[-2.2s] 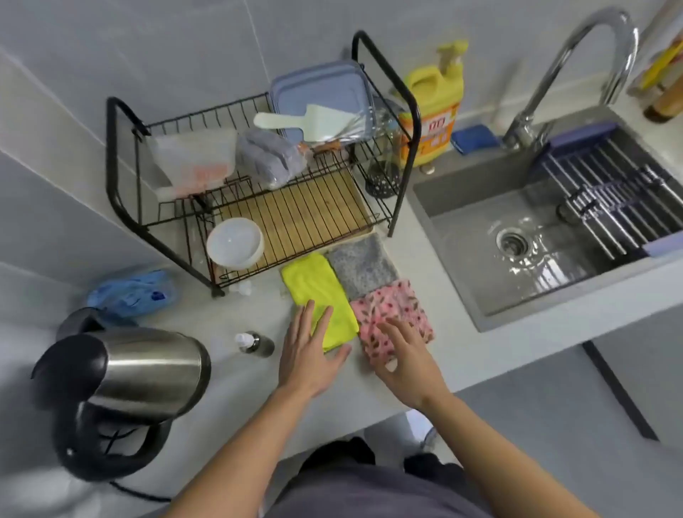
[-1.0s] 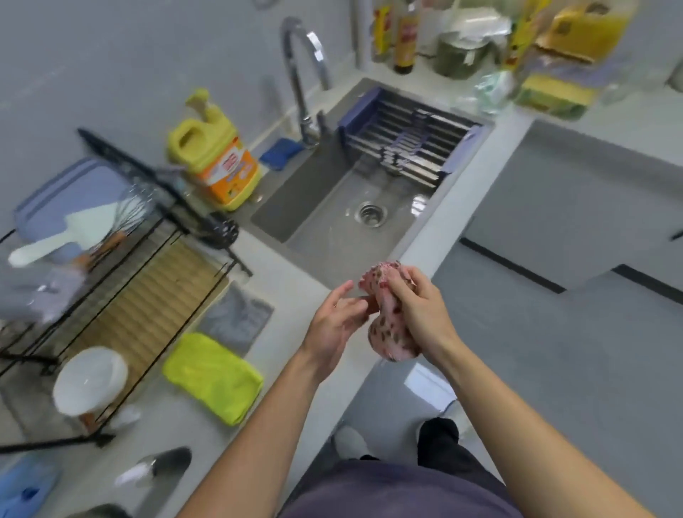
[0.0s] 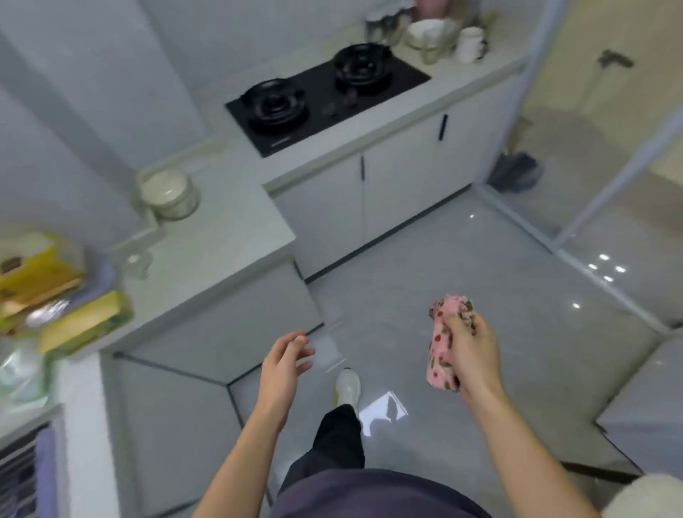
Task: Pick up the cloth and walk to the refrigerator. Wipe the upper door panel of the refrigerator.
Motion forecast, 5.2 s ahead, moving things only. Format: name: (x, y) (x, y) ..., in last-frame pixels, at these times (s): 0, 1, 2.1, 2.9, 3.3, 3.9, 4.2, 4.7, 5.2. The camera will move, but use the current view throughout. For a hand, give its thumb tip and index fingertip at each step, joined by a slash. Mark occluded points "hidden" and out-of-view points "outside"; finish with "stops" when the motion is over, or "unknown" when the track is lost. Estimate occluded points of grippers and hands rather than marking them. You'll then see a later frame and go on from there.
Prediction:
pink patterned cloth: (447, 342) (559, 213) outside outside outside outside outside outside hidden
left hand: (300, 341)/(307, 335) (462, 160)/(468, 161) (651, 101)/(650, 107) outside outside outside unknown
right hand: (448, 317)/(444, 324) (572, 207)/(561, 214) outside outside outside outside unknown

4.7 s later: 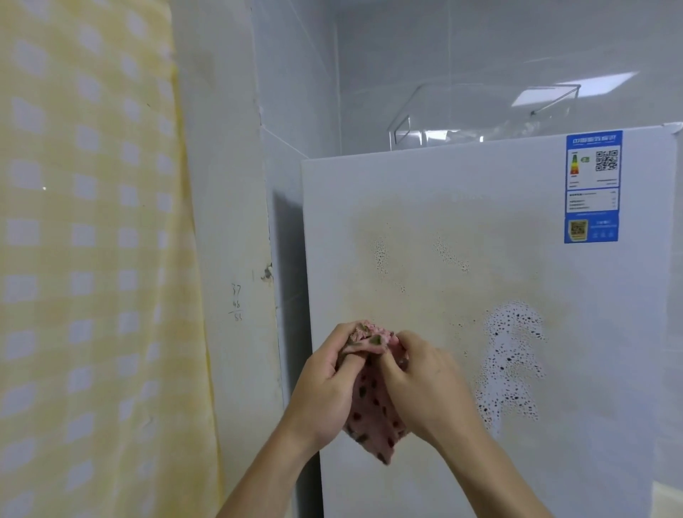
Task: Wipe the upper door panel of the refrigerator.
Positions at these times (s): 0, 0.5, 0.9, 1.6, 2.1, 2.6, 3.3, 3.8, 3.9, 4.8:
pink patterned cloth: (372, 390) (367, 280) (358, 284) (343, 231) (360, 215) (361, 237) (367, 285) (391, 288) (391, 288) (429, 241)
left hand: (363, 345)/(382, 333) (261, 258)/(254, 235) (266, 253)/(248, 221) (268, 255)/(247, 221) (268, 256)/(248, 223) (267, 255)/(247, 222) (276, 253)/(262, 220) (315, 256)/(308, 222) (312, 258)/(306, 222) (299, 255)/(286, 217)
right hand: (382, 342)/(392, 366) (351, 267)/(371, 251) (331, 282)/(350, 248) (307, 236)/(331, 195) (325, 216)/(349, 174) (326, 238)/(341, 197) (336, 290)/(353, 249) (360, 290)/(376, 250) (360, 291)/(375, 251) (392, 240)/(411, 199)

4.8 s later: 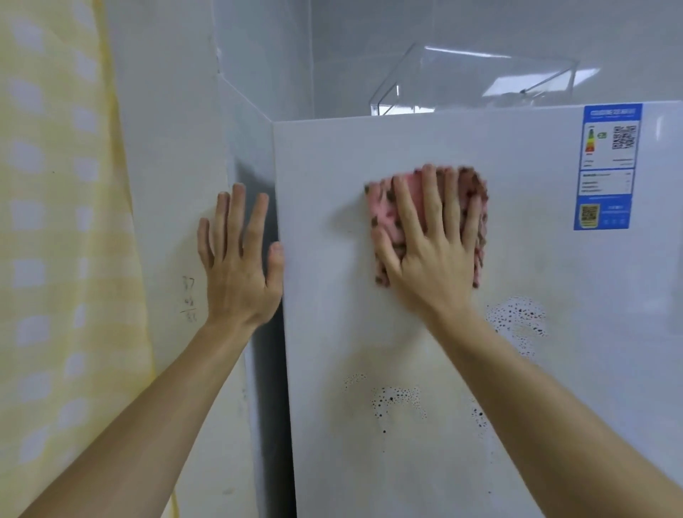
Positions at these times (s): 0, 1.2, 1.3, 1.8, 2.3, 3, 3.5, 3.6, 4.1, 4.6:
pink patterned cloth: (428, 225) (495, 271) (498, 264) (523, 256) (534, 208) (563, 182) (594, 239) (607, 197) (632, 254) (641, 273)
left hand: (270, 240)/(254, 193) (314, 244)/(302, 198) (314, 243)/(302, 197) (313, 243)/(301, 197) (328, 244)/(321, 189) (333, 248)/(322, 201) stops
right hand: (384, 224)/(407, 175) (454, 269)/(477, 224) (455, 261)/(478, 215) (484, 249)/(511, 204) (493, 202)/(525, 154) (522, 175)/(550, 123) (550, 232)/(578, 185) (567, 189)/(595, 140) (593, 245)/(626, 197) (611, 269)/(649, 230)

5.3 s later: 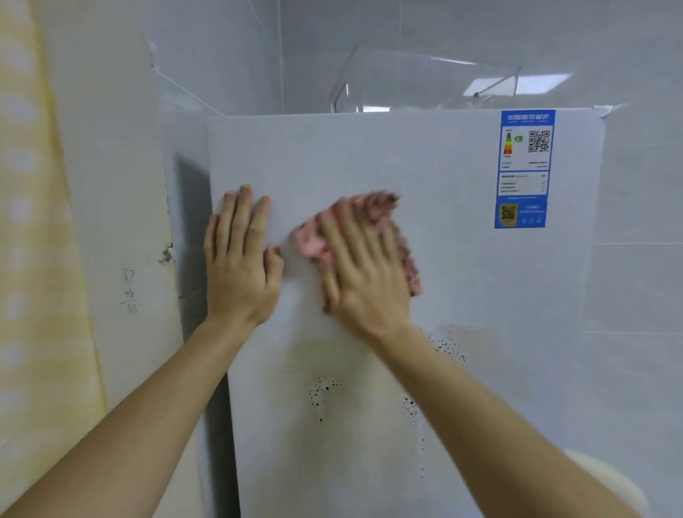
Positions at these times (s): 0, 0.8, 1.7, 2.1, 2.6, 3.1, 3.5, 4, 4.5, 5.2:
pink patterned cloth: (359, 248) (349, 215) (261, 313) (269, 309) (267, 373) (293, 262) (296, 405) (344, 266) (355, 341) (381, 369)
left hand: (264, 242)/(255, 196) (241, 251)/(239, 204) (177, 261)/(150, 217) (182, 273)/(153, 231) (184, 288)/(159, 247) (183, 291)/(156, 249) (182, 291)/(157, 248) (181, 292)/(156, 247) (186, 294)/(157, 249) (190, 294)/(159, 252)
right hand: (332, 252)/(339, 210) (317, 210)/(332, 167) (228, 332)/(223, 289) (241, 322)/(229, 282) (242, 395)/(223, 360) (257, 271)/(259, 225) (282, 429)/(249, 406) (313, 274)/(311, 232) (330, 350)/(313, 316) (357, 383)/(340, 347)

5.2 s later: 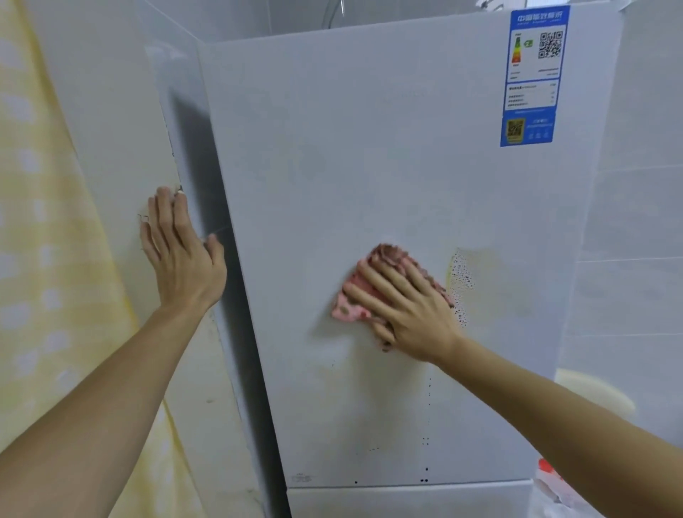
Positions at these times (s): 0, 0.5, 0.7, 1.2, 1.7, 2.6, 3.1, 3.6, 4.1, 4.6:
pink patterned cloth: (391, 294) (447, 156) (427, 222) (507, 139) (467, 298) (528, 276) (512, 259) (525, 125) (424, 294) (402, 192)
left hand: (205, 236)/(170, 195) (228, 231)/(211, 188) (264, 229)/(250, 187) (292, 232)/(282, 195) stops
right hand: (369, 308)/(352, 276) (429, 159)/(442, 110) (409, 229)/(405, 188) (495, 141)/(509, 91) (453, 312)/(438, 280) (508, 279)/(513, 236) (491, 260)/(507, 222) (500, 122)/(532, 74) (415, 302)/(397, 274) (385, 196)/(389, 156)

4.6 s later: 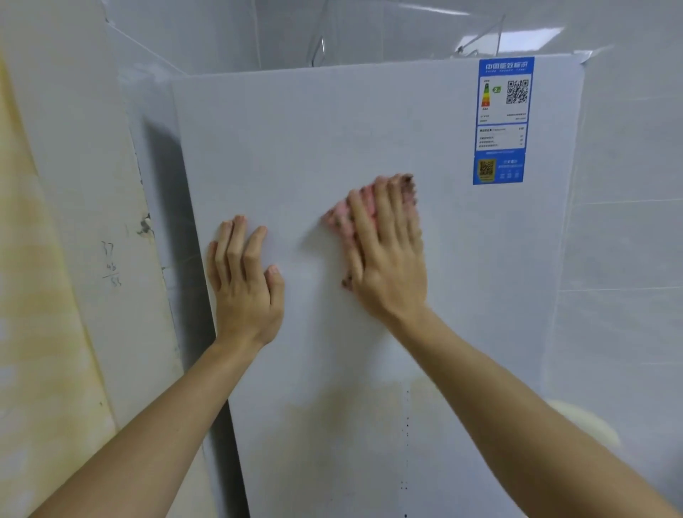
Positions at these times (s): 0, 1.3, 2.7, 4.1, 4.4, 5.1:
pink patterned cloth: (376, 228) (356, 215) (317, 395) (333, 413) (347, 434) (319, 413)
left hand: (266, 264)/(254, 227) (262, 268)/(252, 227) (301, 339)/(301, 341) (280, 378)/(277, 393) (306, 340)/(307, 351) (270, 324)/(320, 349)
right hand: (358, 231)/(363, 192) (348, 228)/(349, 180) (324, 348)/(318, 354) (356, 311)/(363, 350) (359, 303)/(348, 315) (337, 334)/(340, 329)

